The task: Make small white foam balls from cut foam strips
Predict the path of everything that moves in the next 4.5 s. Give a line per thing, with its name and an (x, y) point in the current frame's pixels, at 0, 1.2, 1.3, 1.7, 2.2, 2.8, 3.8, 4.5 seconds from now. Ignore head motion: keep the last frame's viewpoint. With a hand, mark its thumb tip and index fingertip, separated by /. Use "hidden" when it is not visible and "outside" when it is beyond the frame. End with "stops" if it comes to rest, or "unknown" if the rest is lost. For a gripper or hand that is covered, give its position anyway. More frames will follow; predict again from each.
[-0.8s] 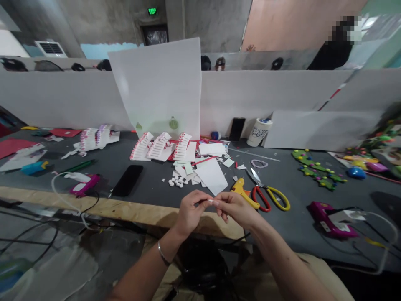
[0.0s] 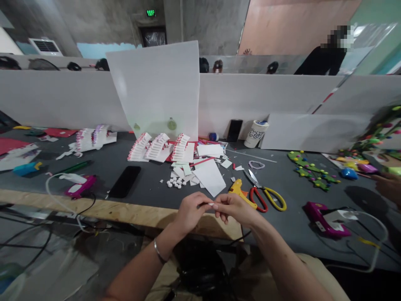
left hand: (213, 205)/(215, 206) (215, 200)/(215, 200) (215, 201)/(215, 199) (214, 205)/(218, 201) (214, 202)/(215, 202) (212, 198)/(211, 198) (212, 202)/(213, 200) (210, 200)/(210, 198)
right hand: (212, 207)/(216, 213) (213, 200)/(215, 207) (214, 200)/(215, 207) (214, 202)/(216, 210) (215, 202)/(219, 210) (211, 200)/(212, 204) (213, 200)/(214, 202) (211, 200)/(210, 201)

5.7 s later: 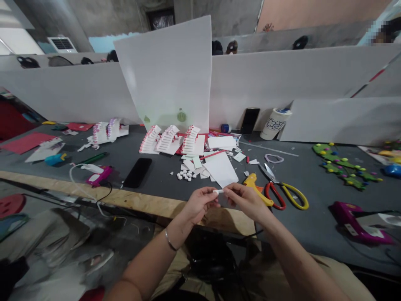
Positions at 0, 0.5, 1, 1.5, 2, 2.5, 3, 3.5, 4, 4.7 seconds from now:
small white foam piece: (218, 191) (206, 185) (197, 184) (200, 180) (214, 187) (220, 192) (223, 196) (223, 199) (221, 206) (219, 209)
scissors with red and yellow handles: (279, 186) (276, 185) (267, 190) (252, 199) (241, 210) (247, 215) (251, 221) (273, 191) (269, 190) (269, 190)
left hand: (220, 194)/(218, 194) (208, 188)/(204, 187) (200, 187)/(196, 186) (202, 184)/(199, 182) (217, 192)/(213, 190) (224, 197)/(216, 197) (229, 200)/(222, 199) (228, 202)/(223, 200) (221, 206)/(221, 205) (219, 209)/(220, 209)
right hand: (226, 188)/(226, 193) (277, 192)/(277, 189) unknown

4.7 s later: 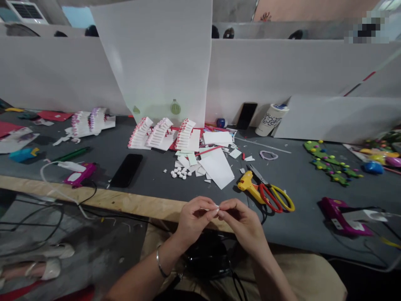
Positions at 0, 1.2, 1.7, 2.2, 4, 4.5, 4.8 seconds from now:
small white foam piece: (217, 212) (212, 190) (214, 189) (213, 189) (213, 190) (227, 199) (229, 200)
yellow hot glue gun: (249, 185) (270, 174) (260, 194) (247, 219) (250, 222) (246, 199) (252, 200)
left hand: (217, 212)/(218, 212) (212, 190)/(210, 190) (213, 189)/(211, 189) (212, 189)/(210, 190) (211, 189)/(209, 190) (223, 199)/(223, 200) (226, 199)/(225, 202)
right hand: (219, 212)/(220, 211) (262, 179)/(254, 180) unknown

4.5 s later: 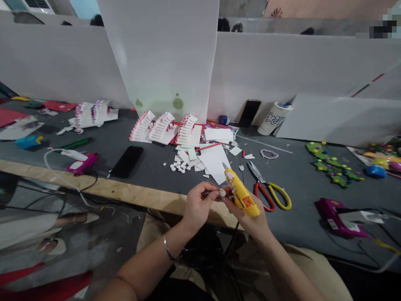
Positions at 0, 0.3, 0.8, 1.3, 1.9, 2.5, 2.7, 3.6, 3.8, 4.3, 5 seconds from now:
small white foam piece: (222, 192) (225, 193) (225, 193) (222, 198) (229, 193) (231, 180) (225, 177) (220, 170) (219, 166) (219, 165) (219, 169)
yellow hot glue gun: (241, 193) (247, 194) (247, 193) (242, 199) (246, 199) (240, 187) (241, 179) (236, 158) stops
left hand: (219, 192)/(219, 194) (222, 192)/(220, 195) (222, 196)/(224, 197) (222, 198)/(218, 199) (225, 196)/(225, 200) (230, 182)/(226, 184) (224, 175)/(219, 178) (218, 168)/(218, 171) (219, 165)/(218, 168) (223, 164)/(219, 167) (221, 171)/(220, 170)
right hand: (223, 198)/(222, 191) (224, 197)/(225, 193) (224, 197)/(225, 193) (225, 202)/(222, 197) (227, 198)/(226, 196) (231, 187)/(228, 186) (229, 183)/(230, 178) (227, 168)/(221, 165) (222, 168)/(217, 165) (221, 169)/(220, 169) (220, 170)/(220, 173)

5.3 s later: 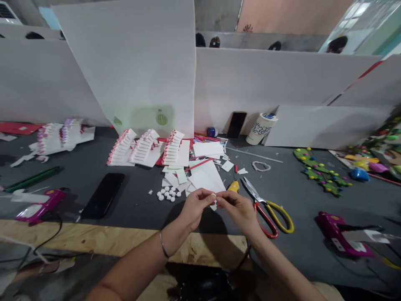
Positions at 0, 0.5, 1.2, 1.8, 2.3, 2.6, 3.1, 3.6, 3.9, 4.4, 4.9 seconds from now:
small white foam piece: (214, 197) (218, 200) (218, 202) (217, 202) (216, 203) (218, 204) (217, 204) (220, 206) (219, 207) (218, 205) (217, 203)
left hand: (219, 196)/(214, 197) (219, 201)/(217, 205) (221, 204)/(217, 203) (220, 203)/(220, 200) (218, 203)/(219, 202) (218, 206)/(219, 205) (221, 205)/(217, 205) (219, 209)/(224, 205) (219, 209)/(221, 209) (221, 206)/(219, 207) (219, 206)/(219, 204)
right hand: (216, 198)/(215, 198) (218, 201)/(214, 203) (221, 204)/(217, 202) (220, 203)/(219, 203) (220, 204)/(219, 205) (221, 206)/(222, 207) (220, 207)/(220, 210) (220, 208)/(223, 215) (221, 207)/(224, 213) (221, 205)/(223, 213) (220, 202)/(220, 211)

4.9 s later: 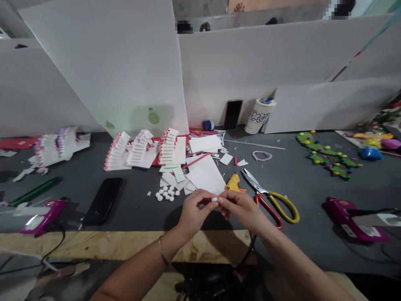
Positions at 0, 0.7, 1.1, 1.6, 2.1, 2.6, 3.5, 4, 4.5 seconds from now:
small white foam piece: (214, 200) (216, 202) (215, 199) (216, 200) (219, 204) (216, 198) (209, 193) (203, 193) (200, 195)
yellow hot glue gun: (233, 184) (233, 184) (233, 184) (233, 184) (233, 184) (233, 184) (233, 184) (236, 190) (253, 209)
left hand: (217, 202)/(217, 201) (221, 205)/(216, 204) (219, 202)/(216, 201) (220, 206)/(218, 201) (222, 208)/(218, 207) (218, 201)/(212, 200) (211, 195)/(207, 198) (205, 196)/(202, 194) (203, 197)/(201, 195)
right hand: (216, 199)/(219, 208) (218, 202)/(221, 210) (219, 202)/(220, 200) (219, 202)/(221, 206) (221, 202)/(224, 209) (219, 198)/(219, 200) (254, 188)/(254, 189) (239, 197)/(235, 188) (251, 224)/(237, 226)

